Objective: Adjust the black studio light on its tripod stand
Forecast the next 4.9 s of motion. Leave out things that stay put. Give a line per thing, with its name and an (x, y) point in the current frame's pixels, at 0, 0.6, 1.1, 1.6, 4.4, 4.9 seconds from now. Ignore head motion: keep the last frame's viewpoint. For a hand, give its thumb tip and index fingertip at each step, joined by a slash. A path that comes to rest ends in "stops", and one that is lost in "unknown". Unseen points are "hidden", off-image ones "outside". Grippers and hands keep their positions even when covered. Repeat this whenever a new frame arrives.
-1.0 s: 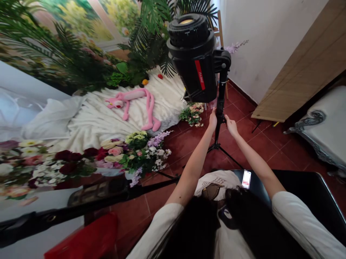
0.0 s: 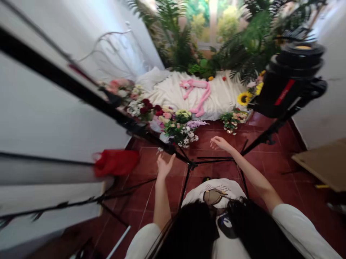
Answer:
black studio light with bowl reflector on tripod stand: (92, 99) (116, 95) (108, 87) (107, 85) (119, 86) (123, 86)
right hand: (210, 140)/(211, 143) (166, 136)/(173, 143) (167, 138)/(173, 142) (170, 141)/(168, 141) (170, 141)/(166, 140) (167, 137)/(168, 135)

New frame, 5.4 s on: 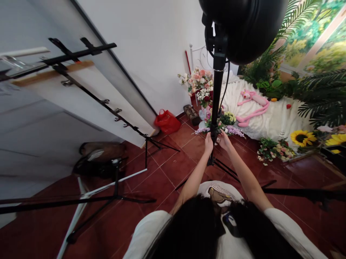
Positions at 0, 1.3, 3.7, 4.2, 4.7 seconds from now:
black studio light with bowl reflector on tripod stand: (218, 81) (276, 134) stops
left hand: (208, 132)/(213, 133) (261, 162)/(263, 165) (319, 188)/(326, 192) (321, 188)/(326, 192) unknown
right hand: (221, 130)/(214, 133) (273, 171)/(273, 167) (317, 212)/(322, 209) (312, 216)/(325, 216) (324, 181)/(320, 186)

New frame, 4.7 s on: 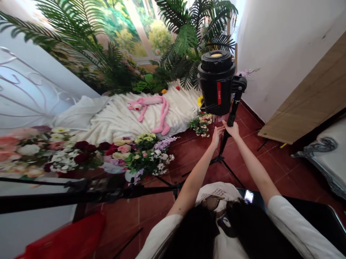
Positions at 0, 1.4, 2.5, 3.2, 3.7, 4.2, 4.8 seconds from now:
black studio light with red stripe on tripod stand: (217, 83) (218, 33) (217, 38) stops

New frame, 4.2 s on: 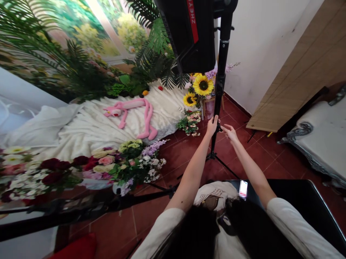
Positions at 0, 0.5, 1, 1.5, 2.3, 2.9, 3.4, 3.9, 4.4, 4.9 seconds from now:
black studio light with red stripe on tripod stand: (190, 32) (190, 32) (215, 126) stops
black studio light with bowl reflector on tripod stand: (65, 217) (65, 217) (65, 217) (65, 217) outside outside outside outside outside hidden
left hand: (217, 115)/(219, 122) (217, 122)/(217, 120) (181, 162)/(183, 162) (125, 213)/(124, 213) (120, 199)/(114, 202) (120, 199)/(112, 203) (122, 200)/(113, 203) (130, 201)/(128, 199) (129, 197)/(120, 201) (110, 200)/(113, 195)
right hand: (221, 127)/(224, 125) (221, 129)/(223, 130) (187, 159)/(187, 158) (130, 188)/(134, 187) unknown

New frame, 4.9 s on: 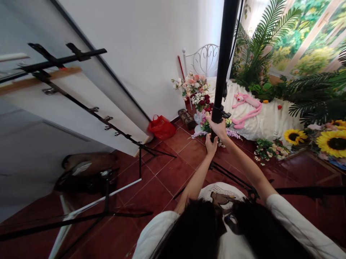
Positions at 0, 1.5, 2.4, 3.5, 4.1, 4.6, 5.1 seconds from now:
black studio light with red stripe on tripod stand: (322, 191) (322, 191) (322, 191) (322, 191) (322, 191) (322, 191) outside
black studio light with bowl reflector on tripod stand: (223, 68) (221, 68) (221, 70) (222, 70) (223, 69) (232, 124) (232, 124)
left hand: (216, 136)/(214, 135) (216, 135)/(212, 136) (216, 136)/(213, 137) (216, 136)/(214, 138) (216, 148)/(210, 143) (259, 173)/(259, 175) unknown
right hand: (205, 116)/(209, 120) (216, 131)/(217, 132) (220, 135)/(217, 134) (218, 130)/(222, 139) (237, 152)/(240, 154) (274, 179)/(275, 180) (312, 203)/(310, 200)

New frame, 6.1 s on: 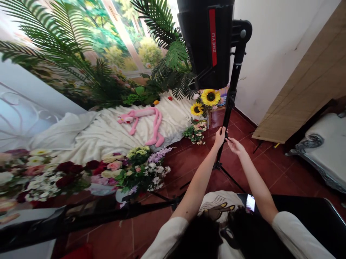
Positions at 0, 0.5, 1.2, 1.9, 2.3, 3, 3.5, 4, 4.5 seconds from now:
black studio light with red stripe on tripod stand: (208, 43) (209, 46) (219, 46) (212, 91) stops
left hand: (225, 126)/(227, 131) (225, 127)/(227, 131) (218, 124)/(224, 125) (215, 125)/(222, 123) (221, 128)/(224, 128) (222, 127)/(227, 130) stops
right hand: (228, 138)/(230, 138) (230, 126)/(236, 118) (220, 97)/(227, 89) (220, 121)/(223, 118) (220, 122)/(223, 119) (228, 141)/(227, 138) (229, 139)/(230, 136) (230, 137)/(230, 139) (227, 140)/(230, 141)

